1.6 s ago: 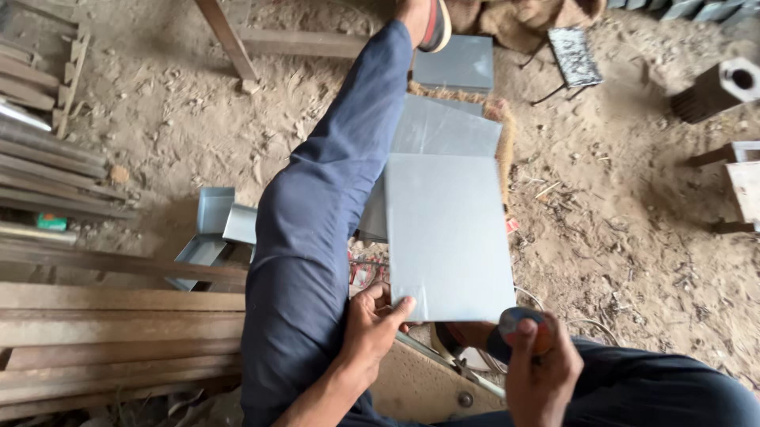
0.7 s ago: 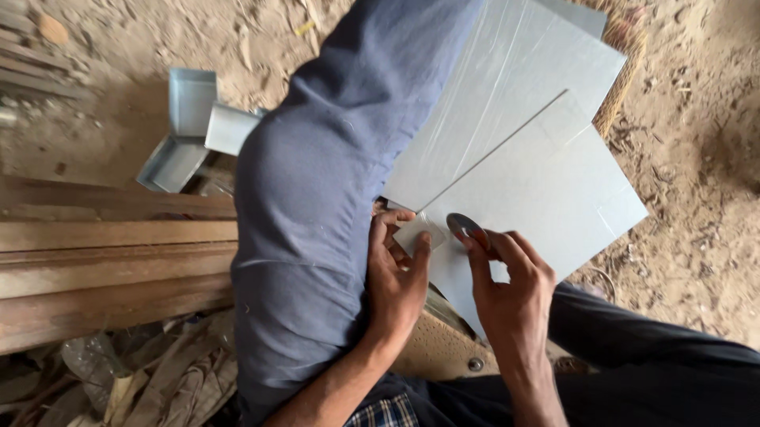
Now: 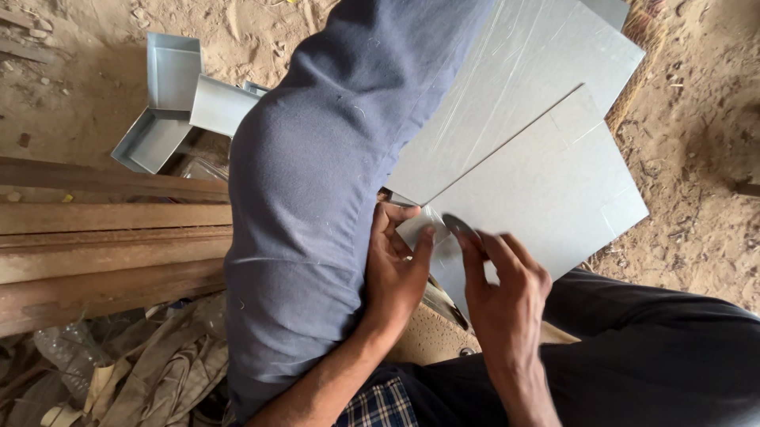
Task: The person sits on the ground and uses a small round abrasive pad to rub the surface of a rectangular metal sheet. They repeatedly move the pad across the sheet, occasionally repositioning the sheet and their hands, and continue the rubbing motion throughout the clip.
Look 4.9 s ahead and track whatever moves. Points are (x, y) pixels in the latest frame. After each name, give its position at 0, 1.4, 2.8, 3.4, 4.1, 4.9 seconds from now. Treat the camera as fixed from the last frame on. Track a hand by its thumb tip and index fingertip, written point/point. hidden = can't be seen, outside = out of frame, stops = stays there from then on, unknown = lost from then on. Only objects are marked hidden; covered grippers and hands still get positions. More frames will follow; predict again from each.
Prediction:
rectangular metal sheet with scored corners: (537, 204) (538, 199) (544, 197) (539, 192) (527, 206) (568, 201)
small round orange and blue abrasive disc: (462, 231) (463, 236) (449, 214) (443, 206) (654, 284) (668, 305)
small square metal piece: (420, 229) (421, 227) (422, 226) (418, 224) (389, 234) (415, 280)
left hand: (433, 231)/(416, 213) (433, 232)/(416, 213) (435, 231)/(418, 212) (431, 230)/(415, 209) (387, 241)/(362, 224) (415, 280)/(404, 255)
right hand: (464, 241)/(465, 231) (465, 243)/(465, 236) (453, 227)/(453, 214) (453, 224)/(451, 216) (659, 289)/(633, 263) (601, 255)/(605, 264)

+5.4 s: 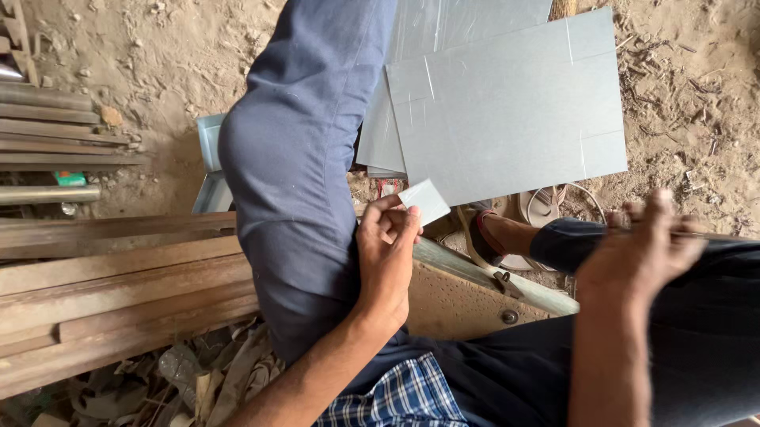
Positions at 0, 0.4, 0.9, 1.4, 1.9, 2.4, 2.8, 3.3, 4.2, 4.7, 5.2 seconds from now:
small round orange and blue abrasive disc: (695, 235) (629, 186) (467, 211) (473, 220) (508, 247) (468, 239) (459, 227) (463, 231) (475, 236) (475, 233) (489, 227)
left hand: (417, 214)/(412, 205) (416, 206)/(402, 197) (398, 200)/(398, 191) (392, 198)/(392, 183) (397, 207)/(406, 198) (391, 213)/(404, 198) (399, 219)/(410, 201) (405, 221)/(414, 199) (408, 226)/(411, 194) (406, 232)/(413, 193) (400, 217)/(404, 190)
right hand: (662, 194)/(682, 213) (545, 182)/(602, 152) (438, 225)/(456, 171) (437, 225)/(453, 166) (453, 228)/(505, 210) (448, 225)/(468, 204) (432, 227)/(450, 179) (418, 230)/(460, 204) (430, 221)/(466, 207) (430, 223)/(459, 189) (429, 230)/(486, 172)

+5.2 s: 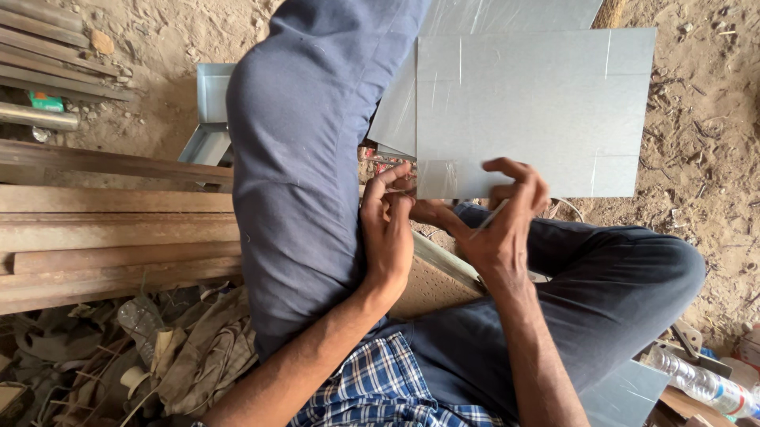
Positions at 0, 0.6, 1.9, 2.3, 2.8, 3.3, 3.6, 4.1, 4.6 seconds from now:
rectangular metal sheet with scored corners: (531, 115) (526, 119) (518, 118) (525, 118) (522, 115) (514, 116) stops
small round orange and blue abrasive disc: (489, 219) (512, 216) (477, 210) (490, 225) (477, 166) (475, 162) (468, 154) stops
left hand: (403, 196)/(411, 169) (437, 174)/(432, 188) (436, 174)/(433, 187) (438, 173)/(439, 184) (441, 173)/(437, 192) (435, 174)/(436, 189) (415, 169)/(414, 176) (375, 193)/(400, 174) (373, 190)/(400, 171)
right hand: (428, 214)/(496, 164) (478, 206)/(518, 201) (458, 216)/(469, 222) (482, 216)/(491, 233) (464, 159)/(470, 174) (461, 153)/(469, 156) (467, 166)/(509, 126) (422, 218)/(434, 168) (422, 217)/(435, 168)

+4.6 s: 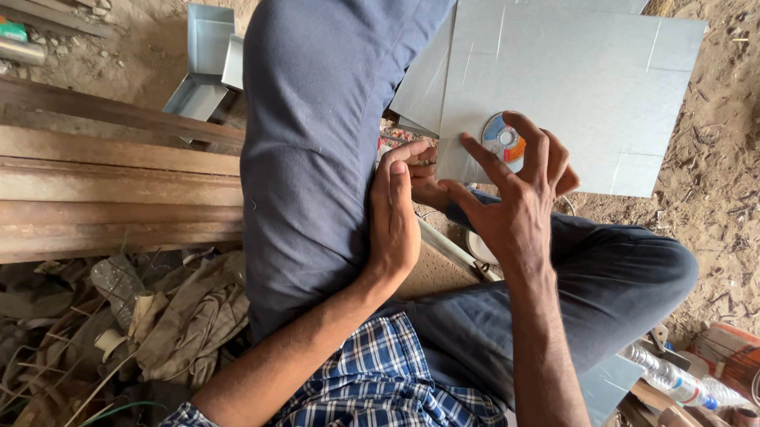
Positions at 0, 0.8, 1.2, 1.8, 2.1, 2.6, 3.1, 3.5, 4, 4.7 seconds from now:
small square metal piece: (457, 160) (442, 160) (432, 174) (448, 141) (451, 141) (447, 144) (452, 148) (448, 150) stops
left hand: (400, 163)/(426, 144) (382, 157)/(392, 142) (432, 167)/(439, 154) (407, 173)/(424, 152) (409, 174)/(422, 158) (411, 176)/(427, 156) (414, 178)/(430, 154) (412, 176)/(425, 139) (416, 171)/(432, 150) (424, 180)/(417, 171)
right hand: (442, 195)/(463, 143) (430, 195)/(453, 145) (425, 206)/(445, 155) (436, 175)/(457, 126) (439, 177)/(459, 130) (436, 177)/(461, 130) (437, 176)/(459, 130) (438, 177)/(454, 134) (434, 187)/(450, 142) (434, 187)/(452, 143)

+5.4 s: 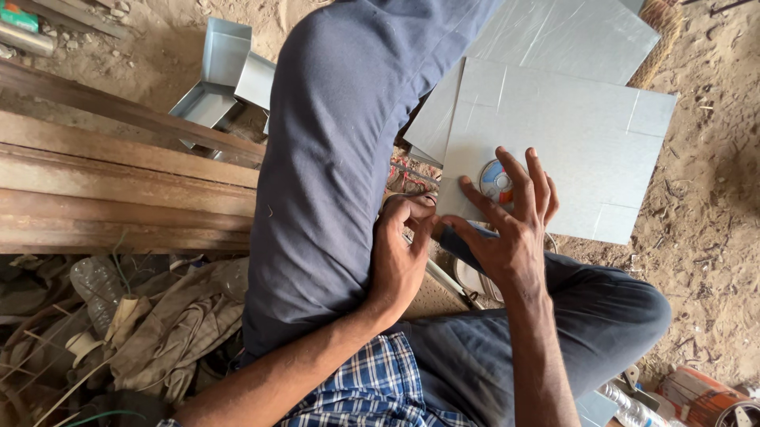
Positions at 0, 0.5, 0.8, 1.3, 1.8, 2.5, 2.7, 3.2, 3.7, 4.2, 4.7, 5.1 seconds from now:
rectangular metal sheet with scored corners: (552, 152) (552, 152) (552, 152) (551, 158) (552, 155) (562, 157) (551, 151) (531, 154) (549, 183) (551, 176) (543, 174) (546, 159)
small round orange and blue abrasive disc: (501, 181) (501, 181) (501, 181) (501, 181) (511, 199) (509, 194) (494, 203) (473, 267) (473, 273) (473, 278) (473, 282) (506, 275)
small square metal piece: (457, 198) (457, 194) (467, 215) (458, 204) (457, 201) (462, 205) (456, 199) (444, 195) (452, 216) (457, 211) (450, 212) (452, 199)
left hand: (435, 216)/(429, 212) (422, 226)/(434, 185) (453, 212)/(453, 205) (461, 199)/(458, 207) (459, 197)/(469, 198) (465, 198)/(468, 198) (462, 194)/(468, 203) (449, 197)/(448, 213) (456, 210)/(451, 227) (458, 209)/(453, 227) (453, 204)/(450, 222) (456, 193)/(452, 207)
right hand: (445, 228)/(464, 187) (448, 222)/(466, 183) (449, 228)/(466, 185) (476, 208)/(529, 159) (499, 203)/(534, 181) (497, 182)/(512, 185) (486, 204)/(501, 209) (487, 278)/(498, 288) (403, 274)/(402, 258) (428, 287)/(436, 285) (466, 283)/(479, 286) (507, 279)/(502, 266)

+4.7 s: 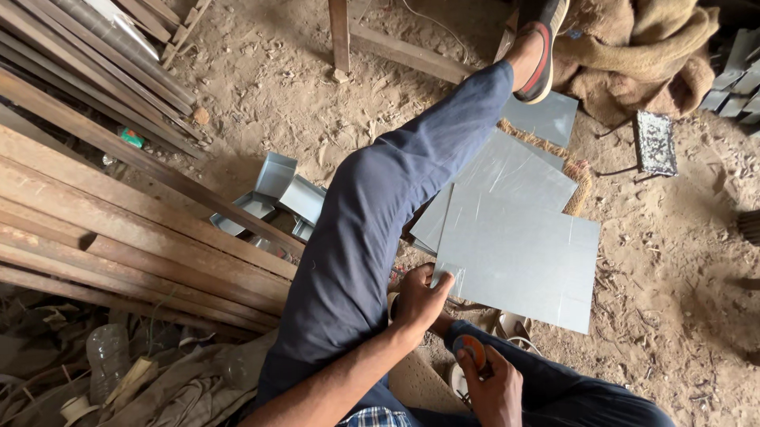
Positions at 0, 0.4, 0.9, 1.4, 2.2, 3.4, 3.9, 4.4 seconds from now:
rectangular metal sheet with scored corners: (519, 259) (518, 246) (517, 239) (515, 237) (516, 244) (499, 264) (506, 245) (510, 236)
small round orange and blue abrasive disc: (469, 352) (494, 332) (472, 246) (448, 241) hidden hidden hidden (478, 240)
left hand: (449, 274)/(447, 289) (452, 265)/(449, 280) (452, 264)/(462, 275) (450, 264)/(460, 271) (453, 267)/(461, 276) (449, 253)/(451, 258) (460, 279)/(460, 287) (446, 262)/(458, 269)
right hand: (462, 350)/(474, 356) (496, 338)/(491, 327) (472, 256)/(475, 249) (451, 252)/(446, 244) (448, 260)/(446, 253) (434, 289)/(436, 270) (492, 291)/(482, 275) (475, 252)/(476, 247)

